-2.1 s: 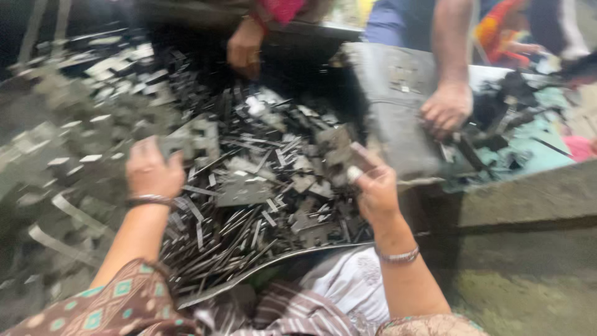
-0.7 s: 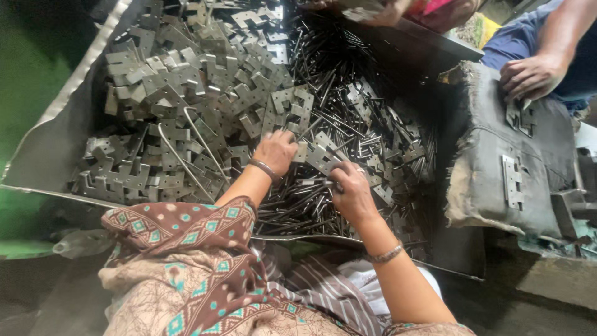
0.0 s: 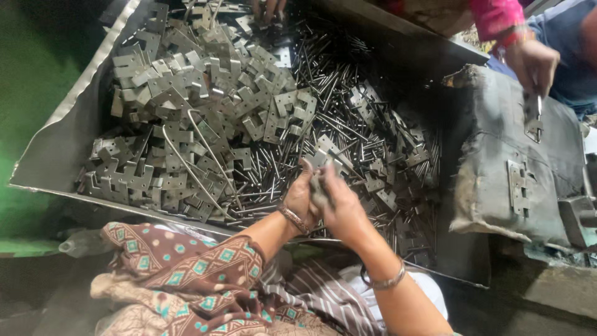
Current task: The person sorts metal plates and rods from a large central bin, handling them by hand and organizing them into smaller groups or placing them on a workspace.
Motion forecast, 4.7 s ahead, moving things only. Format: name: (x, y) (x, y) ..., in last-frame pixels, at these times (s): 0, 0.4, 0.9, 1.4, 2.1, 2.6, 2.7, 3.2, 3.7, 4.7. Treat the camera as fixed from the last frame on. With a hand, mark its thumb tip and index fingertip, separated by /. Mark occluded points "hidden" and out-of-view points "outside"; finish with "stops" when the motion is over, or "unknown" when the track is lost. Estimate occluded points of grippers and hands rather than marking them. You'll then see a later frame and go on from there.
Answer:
steel hinge plate: (319, 187) (383, 188) (595, 209) (549, 196) stops
steel hinge plate: hidden hidden hidden hidden (310, 158) (310, 172) (307, 183) (377, 190) (553, 179) (526, 191)
left hand: (311, 163)/(333, 168) (280, 152)/(283, 141) (263, 158)/(268, 150) (245, 141)/(236, 124) (293, 171)/(290, 164) (290, 149)/(309, 150) (294, 151)/(313, 158) (276, 146)/(265, 125) (286, 182)/(293, 173) (284, 161)/(281, 153)
right hand: (327, 193)/(336, 157) (387, 198)/(387, 174) (569, 201)/outside (378, 171)/(383, 150) (320, 172)/(317, 162) (328, 174)/(328, 151) (312, 197)/(311, 168) (388, 203)/(385, 183) (528, 204)/(545, 176) (321, 175)/(320, 155)

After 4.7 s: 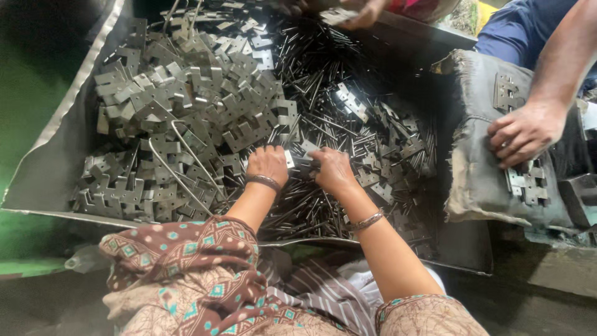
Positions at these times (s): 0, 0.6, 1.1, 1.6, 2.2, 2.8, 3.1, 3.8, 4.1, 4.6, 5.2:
steel hinge plate: (308, 161) (331, 182) (330, 180) (316, 178) (325, 179) (350, 182) (350, 181) (319, 192) (414, 162) (525, 167) (525, 167)
steel hinge plate: (286, 160) (271, 159) (248, 165) (253, 179) (281, 167) (284, 163) (283, 161) (316, 188) (413, 165) (525, 167) (525, 167)
left hand: (278, 161)/(275, 154) (276, 161)/(275, 152) (263, 163)/(263, 162) (268, 162)/(266, 156) (286, 178)/(278, 163) (290, 174)/(280, 163) (282, 173)/(275, 152) (317, 167)/(336, 171) (299, 161)/(293, 132) (246, 136)/(253, 118) (291, 111)/(288, 103)
right hand: (315, 173)/(312, 153) (341, 188)/(337, 178) (345, 191)/(341, 176) (331, 181)/(329, 169) (336, 180)/(337, 170) (359, 187)/(370, 167) (357, 192)/(368, 168) (324, 208)/(324, 176) (417, 183)/(420, 163) (458, 150)/(471, 134) (333, 177)/(314, 158)

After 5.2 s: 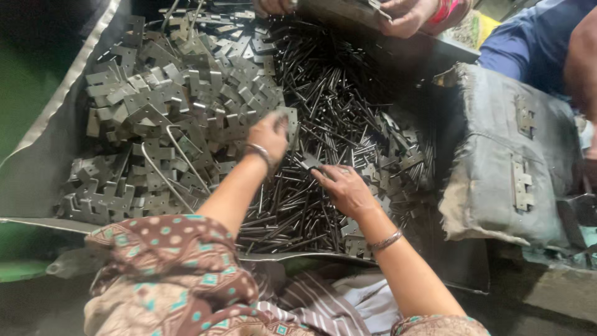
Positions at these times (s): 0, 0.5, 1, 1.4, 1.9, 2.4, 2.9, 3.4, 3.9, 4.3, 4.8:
steel hinge plate: (312, 164) (355, 184) (347, 199) (350, 196) (356, 179) (378, 181) (534, 165) (513, 182) (513, 182) (513, 182) hidden
steel hinge plate: hidden hidden (276, 134) (274, 141) (287, 164) (385, 180) (536, 164) (513, 182) (513, 182) (513, 182) hidden
steel hinge plate: hidden hidden hidden hidden hidden hidden hidden (248, 131) (309, 189) (303, 191) (393, 189)
steel hinge plate: hidden hidden hidden hidden hidden hidden hidden (373, 194) (360, 197) (348, 190) (393, 189)
left hand: (288, 120)/(285, 112) (270, 131)/(269, 103) (274, 137)/(272, 131) (275, 138)/(274, 137) (305, 156)/(312, 158) (316, 184)/(304, 154) (257, 149)/(254, 124) (250, 118)/(255, 110) (309, 196)/(303, 187) (300, 169)/(312, 171) (304, 159)/(293, 138)
right hand: (328, 188)/(310, 168) (366, 193)/(376, 168) (360, 188)/(363, 177) (364, 188)/(368, 177) (359, 186)/(368, 160) (369, 193)/(370, 169) (508, 185)/(522, 162) (384, 218)/(388, 209) (363, 213)/(361, 197) (347, 207)/(355, 183) (405, 203)/(398, 184)

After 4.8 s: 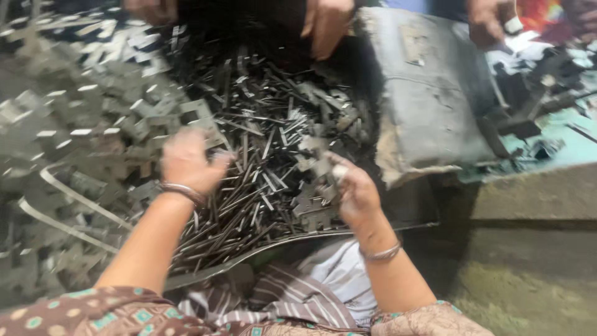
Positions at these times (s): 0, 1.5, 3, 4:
steel hinge plate: (321, 162) (432, 116) hidden hidden
steel hinge plate: (321, 162) (432, 116) hidden hidden
steel hinge plate: hidden (208, 155) (285, 178) (430, 128)
steel hinge plate: hidden (331, 191) (285, 178) (430, 128)
left hand: (227, 157)/(207, 138) (202, 152)/(203, 144) (242, 160)/(215, 147) (186, 209)/(188, 192)
right hand: (338, 172)/(328, 153) (330, 188)/(322, 173) (291, 192)/(283, 176) (336, 224)/(324, 195)

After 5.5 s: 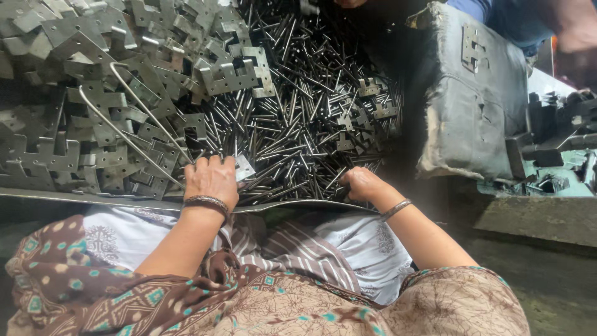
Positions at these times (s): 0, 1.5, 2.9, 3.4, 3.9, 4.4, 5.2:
steel hinge plate: (241, 169) (132, 142) (496, 102) (457, 121) hidden hidden hidden
steel hinge plate: (343, 185) (318, 98) (496, 102) (457, 121) hidden hidden hidden
steel hinge plate: hidden hidden hidden (140, 102) (216, 119) (158, 94) (394, 117)
steel hinge plate: hidden hidden hidden hidden (300, 121) (340, 129) (394, 117)
left hand: (238, 183)/(227, 167) (187, 119)/(180, 107) (210, 116)/(212, 112) (115, 78)/(135, 75) (221, 135)/(220, 126) (199, 104)/(192, 98) (241, 111)/(221, 68)
right hand: (352, 194)/(340, 182) (326, 93)/(326, 83) (485, 120)/(499, 97) (262, 125)/(212, 93) (288, 122)/(287, 112) (345, 137)/(344, 114) (408, 135)/(399, 105)

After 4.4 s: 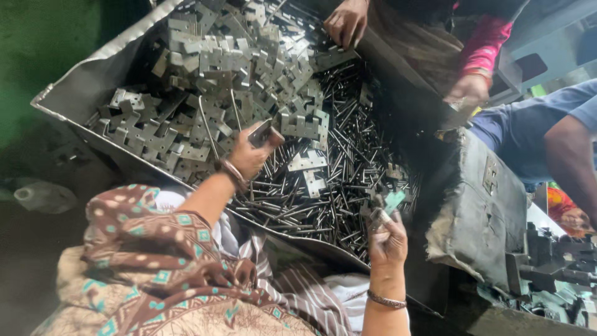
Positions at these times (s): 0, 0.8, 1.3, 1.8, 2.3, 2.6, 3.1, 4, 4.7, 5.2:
steel hinge plate: (261, 133) (427, 214) (505, 229) hidden hidden hidden hidden hidden hidden hidden
steel hinge plate: (382, 207) (427, 214) (505, 229) hidden hidden hidden hidden hidden hidden hidden
steel hinge plate: hidden hidden (315, 117) (288, 141) (297, 165) (276, 138) (294, 183) (475, 241) (499, 248) (499, 248)
steel hinge plate: (307, 161) (307, 161) (307, 161) (310, 169) (315, 167) (309, 166) (374, 194) (473, 241) (499, 248) (499, 248)
steel hinge plate: hidden hidden hidden hidden hidden hidden hidden hidden (266, 101) (312, 155)
left hand: (285, 149)/(281, 144) (308, 166)/(309, 133) (294, 128)/(296, 119) (289, 150)/(290, 142) (282, 172)/(284, 168) (287, 145)/(285, 144) (302, 172)/(317, 165) (293, 154)/(299, 147) (289, 119)/(291, 114) (300, 168)/(295, 155)
right hand: (385, 215)/(389, 197) (436, 233)/(433, 207) (486, 232)/(502, 214) (320, 178)/(324, 156) (319, 181)/(322, 158) (319, 178)/(323, 164) (380, 186)/(384, 174) (457, 255)/(471, 239) (360, 203)/(366, 186) (327, 208)/(328, 192)

